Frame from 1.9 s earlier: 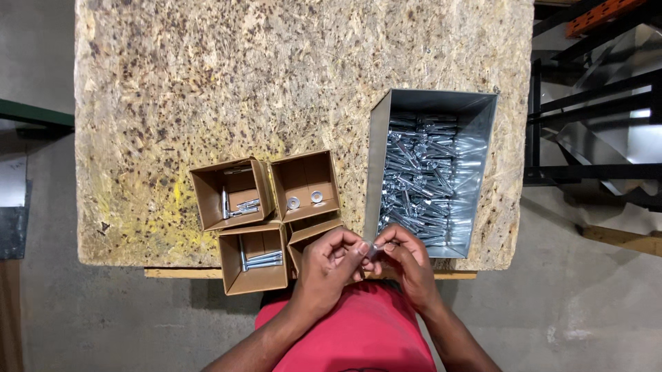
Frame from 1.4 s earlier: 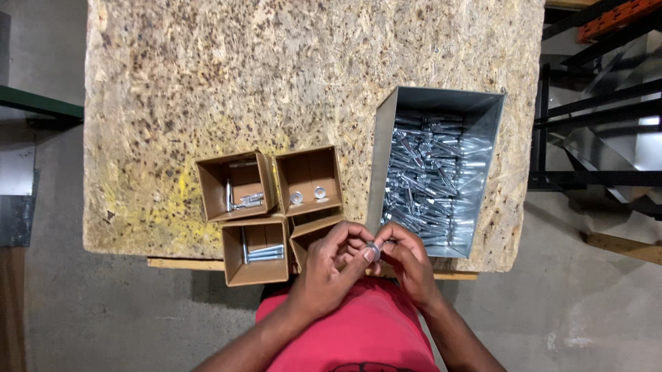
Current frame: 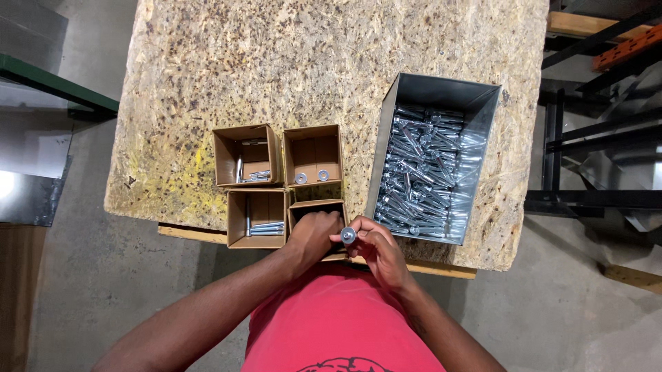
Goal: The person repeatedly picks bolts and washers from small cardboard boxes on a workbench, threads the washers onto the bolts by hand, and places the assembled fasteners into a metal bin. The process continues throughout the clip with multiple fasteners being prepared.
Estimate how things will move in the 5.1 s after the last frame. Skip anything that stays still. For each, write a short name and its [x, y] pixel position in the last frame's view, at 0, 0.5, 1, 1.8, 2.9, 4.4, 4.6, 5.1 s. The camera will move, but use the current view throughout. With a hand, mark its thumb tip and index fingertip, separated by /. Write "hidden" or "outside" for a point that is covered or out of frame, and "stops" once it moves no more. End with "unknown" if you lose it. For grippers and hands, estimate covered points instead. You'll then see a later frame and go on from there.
steel bolt with sleeve: [351, 238] [356, 239] [374, 236] [384, 233] hidden [371, 212] stops
flat steel washer: [348, 236] [353, 237] [371, 233] [376, 231] hidden hidden [368, 213] [369, 209]
small steel nut: hidden hidden hidden [376, 232] hidden hidden [366, 213] [369, 209]
left hand: [326, 232]/[331, 231] [331, 227]/[332, 225] [348, 235]/[347, 227] [376, 241]/[375, 228] [352, 234]/[363, 226] [373, 215]/[369, 203] [363, 217]/[365, 212] [373, 219]/[379, 211]
right hand: [357, 234]/[346, 240] [363, 236]/[351, 241] [383, 235]/[372, 238] [390, 233]/[378, 234] [372, 225]/[362, 229] [380, 212]/[370, 214] [379, 213]/[371, 214] [385, 211]/[374, 211]

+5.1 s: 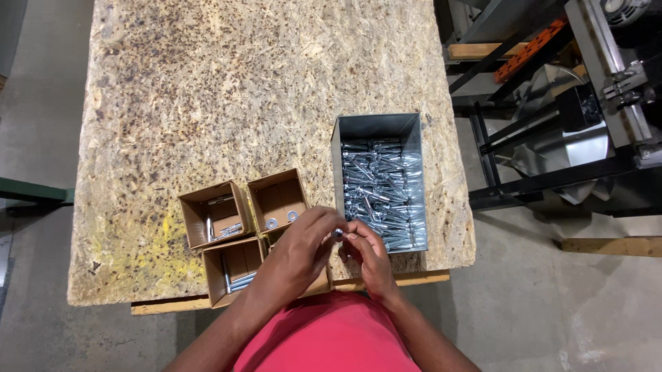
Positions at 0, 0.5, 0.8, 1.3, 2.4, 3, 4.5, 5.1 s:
steel bolt with sleeve: [342, 236] [347, 234] [353, 231] [354, 246] hidden hidden hidden hidden
left hand: [341, 241]/[345, 233] [342, 236]/[341, 230] [337, 230]/[339, 224] [340, 246]/[345, 242] [251, 278]/[252, 275] [260, 261]/[264, 262] [245, 214]/[248, 215] [230, 225]/[235, 225]
right hand: [352, 234]/[343, 236] [353, 235]/[344, 239] [349, 234]/[352, 227] [359, 239]/[357, 256] [362, 186]/[358, 183] [324, 239]/[320, 235] [280, 254]/[271, 249] [289, 251]/[278, 246]

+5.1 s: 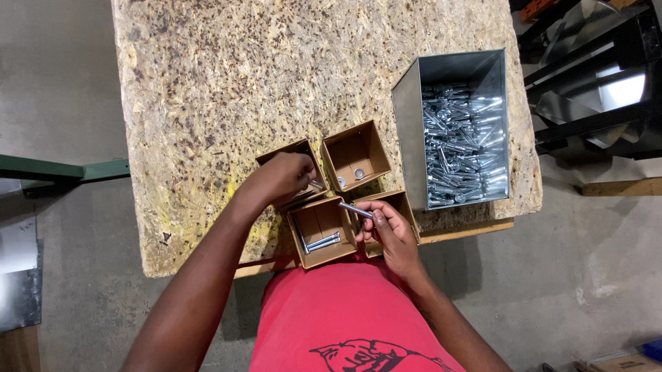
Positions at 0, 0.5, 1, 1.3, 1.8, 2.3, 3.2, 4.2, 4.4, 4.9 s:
long steel bolt: [358, 211] [380, 198] [390, 206] [386, 208] [396, 207] [412, 216] [404, 205] [395, 206] [401, 218] [416, 225]
steel anchor sleeve: [316, 184] [343, 192] [344, 184] [347, 182] [362, 193] [410, 213] [403, 204] [394, 205] [400, 217] [418, 226]
flat steel washer: hidden hidden hidden hidden hidden hidden hidden [369, 166] [395, 201] [412, 216]
left hand: [302, 190]/[304, 190] [334, 197]/[349, 182] [352, 196]/[357, 159] [345, 179]/[333, 159] [364, 191]/[348, 175] [407, 205]/[415, 195] [341, 180]/[341, 187] [373, 171]/[376, 166] [391, 203]/[398, 195] [410, 209]/[413, 204]
right hand: [376, 212]/[359, 208] [397, 204]/[382, 192] [399, 212]/[387, 200] [401, 214]/[390, 200] [415, 218]/[403, 203] [432, 213]/[419, 205] [414, 204]/[409, 202] [407, 206]/[400, 204] [410, 214]/[402, 211] [427, 220]/[419, 220]

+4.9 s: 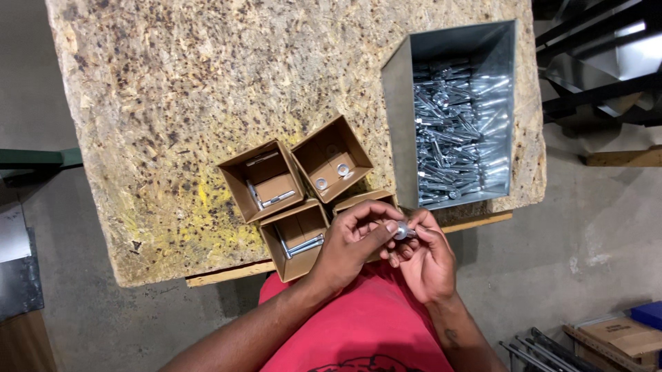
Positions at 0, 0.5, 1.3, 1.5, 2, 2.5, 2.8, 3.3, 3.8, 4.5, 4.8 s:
long steel bolt: [405, 231] [443, 231] [455, 221] [448, 221] [445, 221] [438, 221] [439, 220] [433, 225] [441, 227] [482, 214] [486, 209]
steel anchor sleeve: [408, 232] [427, 231] [458, 229] [456, 228] [451, 228] [446, 227] [443, 226] hidden hidden [476, 214] [481, 208]
flat steel washer: [399, 229] [442, 229] [454, 218] [446, 219] [443, 219] [436, 219] [436, 219] [429, 225] [438, 226] [461, 209] [464, 204]
small steel nut: hidden hidden hidden hidden hidden hidden hidden [446, 243] [453, 238] [465, 212] [468, 205]
left hand: [396, 224]/[401, 214] [437, 232]/[444, 231] [348, 219]/[354, 222] [347, 223]/[351, 229] [349, 221]/[343, 220] [368, 213]/[369, 222] [405, 226]/[410, 224] [447, 244]/[446, 244] [452, 240]/[445, 234] [471, 215]/[467, 203] [466, 202]/[464, 192]
right hand: [417, 227]/[409, 226] [452, 227]/[443, 224] [468, 217]/[462, 217] [460, 216]/[453, 214] [456, 216]/[449, 213] [450, 216]/[441, 214] [449, 216]/[441, 215] [438, 219]/[431, 219] [446, 222]/[439, 219] [489, 214]/[481, 208] [498, 210]/[489, 205]

